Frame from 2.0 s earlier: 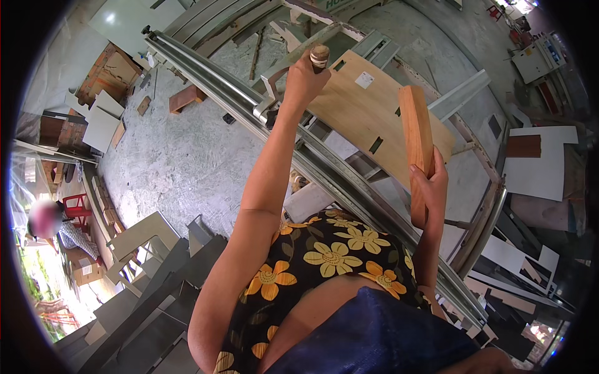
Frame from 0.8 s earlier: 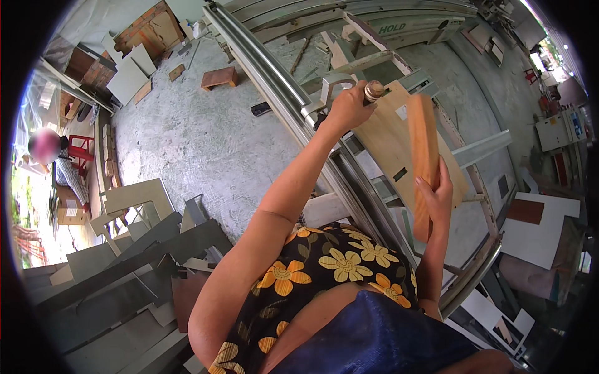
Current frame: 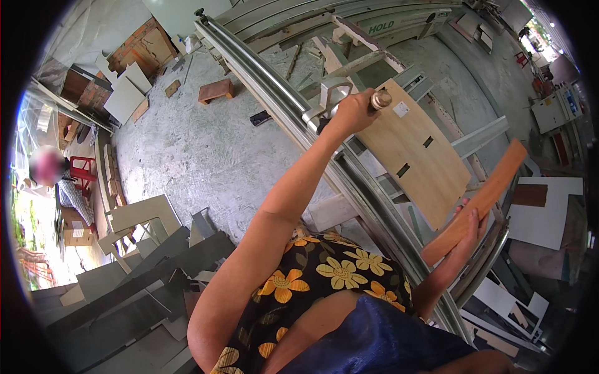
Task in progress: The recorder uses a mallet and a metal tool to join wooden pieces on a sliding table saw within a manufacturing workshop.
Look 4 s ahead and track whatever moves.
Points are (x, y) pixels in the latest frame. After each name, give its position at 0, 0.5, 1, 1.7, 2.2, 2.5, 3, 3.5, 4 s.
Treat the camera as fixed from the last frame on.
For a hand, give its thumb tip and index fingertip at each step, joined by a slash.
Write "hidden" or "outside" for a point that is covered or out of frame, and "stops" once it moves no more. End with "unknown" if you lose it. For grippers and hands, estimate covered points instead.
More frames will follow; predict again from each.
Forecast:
wooden-handled chisel: (377, 102) (326, 147) (187, 99) (193, 36) (215, 22) (225, 27) stops
long wooden block (mallet): (478, 206) (446, 216) (337, 102) (283, 1) outside (220, 4) (188, 7) (151, 60) (141, 246)
left hand: (378, 114)/(375, 96) (333, 152)/(336, 128) (195, 104)/(190, 88) (199, 37)/(196, 29) (218, 28)/(217, 14) (225, 34)/(227, 21) (228, 36)/(231, 23) (225, 29)/(227, 20) (228, 33)/(228, 23)
right hand: (472, 209)/(479, 198) (457, 217)/(448, 189) (346, 94)/(364, 70) outside outside outside (179, 2)/outside (147, 50)/(167, 57) (127, 227)/(160, 277)

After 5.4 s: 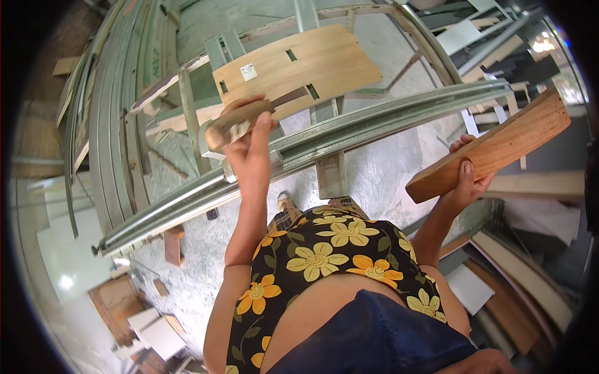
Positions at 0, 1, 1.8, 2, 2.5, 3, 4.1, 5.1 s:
wooden-handled chisel: (257, 114) (300, 80) (309, 75) (309, 75) (310, 63) (318, 66) (217, 96) (223, 107)
long wooden block (mallet): (493, 149) (413, 74) (350, 80) (355, 80) (365, 66) (366, 80) (372, 90) (262, 101)
left hand: (262, 113)/(252, 99) (313, 78)/(307, 73) (321, 81)/(309, 69) (320, 83)/(307, 73) (320, 71)/(305, 60) (326, 76)/(312, 69) (232, 97)/(211, 93) (235, 106)/(220, 104)
right hand: (465, 161)/(488, 140) (413, 101)/(419, 71) (359, 100)/(355, 63) (367, 106)/(364, 65) (374, 94)/(374, 52) (370, 94)/(369, 64) (372, 99)/(375, 80) (271, 111)/(257, 71)

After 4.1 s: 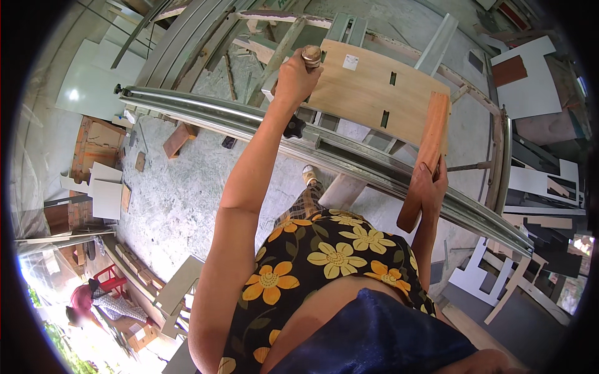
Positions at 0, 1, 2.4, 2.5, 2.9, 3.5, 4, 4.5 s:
wooden-handled chisel: (312, 60) (309, 71) (310, 81) (308, 80) (305, 78) (308, 77) (313, 76) (309, 80)
long wooden block (mallet): (429, 159) (341, 91) (452, 162) (450, 160) (450, 160) (450, 160) (454, 161) (442, 162)
left hand: (322, 70)/(309, 53) (318, 78)/(308, 67) (320, 88)/(310, 72) (318, 88)/(308, 70) (318, 87)/(307, 74) (320, 86)/(310, 70) (322, 87)/(311, 68) (320, 89)/(310, 78)
right hand: (423, 165)/(437, 153) (342, 105)/(358, 67) (443, 177)/(460, 174) (442, 175)/(460, 171) (441, 176)/(457, 170) (441, 175)/(455, 169) (444, 175)/(461, 169) (434, 181)/(452, 167)

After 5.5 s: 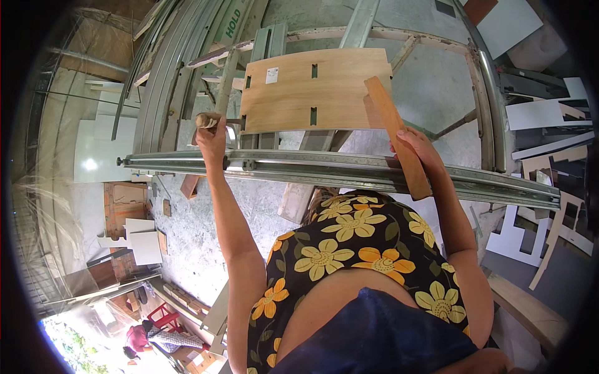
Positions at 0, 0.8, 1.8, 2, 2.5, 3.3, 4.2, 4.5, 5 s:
wooden-handled chisel: (210, 122) (279, 117) (290, 102) (292, 108) (293, 105) (294, 98) (292, 96) (287, 96) (254, 91)
long wooden block (mallet): (398, 134) (383, 122) (337, 87) (327, 108) (325, 104) (326, 98) (337, 90) (356, 89) (374, 95)
left hand: (223, 119)/(216, 116) (286, 117)/(281, 110) (302, 105)/(296, 101) (304, 103)/(298, 101) (305, 108)/(298, 103) (304, 106)/(296, 98) (304, 105)/(289, 97) (302, 104)/(286, 96) (255, 85)/(252, 87)
right hand: (399, 131)/(392, 133) (379, 132)/(388, 107) (372, 144)/(372, 84) (371, 156)/(357, 100) (367, 156)/(357, 96) (365, 150)/(356, 90) (371, 141)/(367, 82) (378, 131)/(378, 84) (382, 120)/(387, 89)

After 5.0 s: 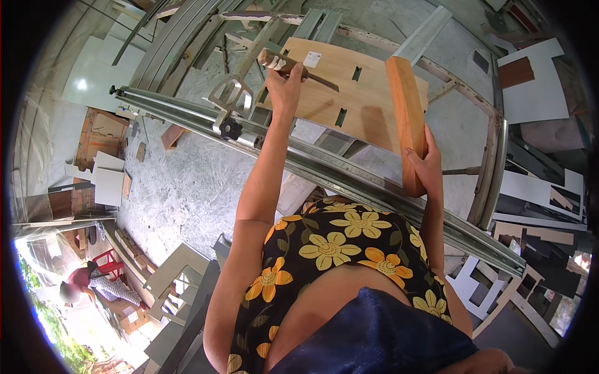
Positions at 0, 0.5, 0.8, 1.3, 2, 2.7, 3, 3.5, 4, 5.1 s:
wooden-handled chisel: (296, 69) (340, 44) (353, 45) (348, 41) (354, 40) (351, 41) (313, 32) (271, 32) (279, 36) (286, 55)
long wooden block (mallet): (409, 123) (413, 113) (418, 98) (390, 81) (402, 67) (392, 86) (404, 93) (381, 80) (304, 45) (396, 94)
left hand: (300, 65)/(294, 65) (352, 49)/(339, 42) (363, 52)/(350, 43) (367, 52)/(357, 40) (362, 51)/(350, 40) (362, 49)/(351, 38) (326, 35)/(316, 30) (283, 37)/(271, 29) (290, 38)/(284, 29) (301, 57)/(287, 47)
right hand: (408, 150)/(422, 123) (411, 146)/(428, 116) (417, 139)/(437, 103) (396, 120)/(414, 78) (403, 113)/(425, 71) (396, 119)/(411, 83) (407, 132)/(423, 93) (390, 123)/(402, 80) (320, 72)/(328, 29) (401, 125)/(411, 94)

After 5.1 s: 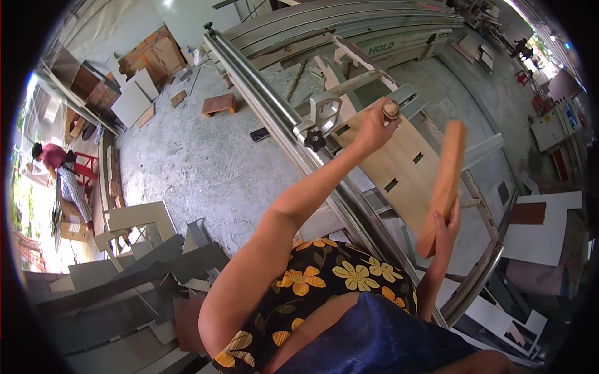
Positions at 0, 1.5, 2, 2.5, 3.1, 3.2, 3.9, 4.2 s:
wooden-handled chisel: (389, 113) (207, 175) (163, 154) (157, 123) (152, 121) (155, 116) (151, 95) (151, 82)
long wooden block (mallet): (445, 189) (340, 194) (245, 70) (202, 37) (171, 75) (175, 79) (186, 68) (187, 67)
left hand: (399, 122)/(394, 108) (202, 172)/(211, 161) (163, 150)/(166, 143) (159, 125)/(157, 123) (149, 125)/(150, 124) (152, 119)/(152, 119) (165, 91)/(164, 93) (163, 83)/(162, 84)
right hand: (437, 214)/(454, 194) (277, 231)/(333, 182) (205, 141)/(251, 95) (187, 67)/(203, 50) (168, 88)/(178, 79) (171, 91)/(182, 84) (183, 74)/(193, 71) (181, 73)/(192, 71)

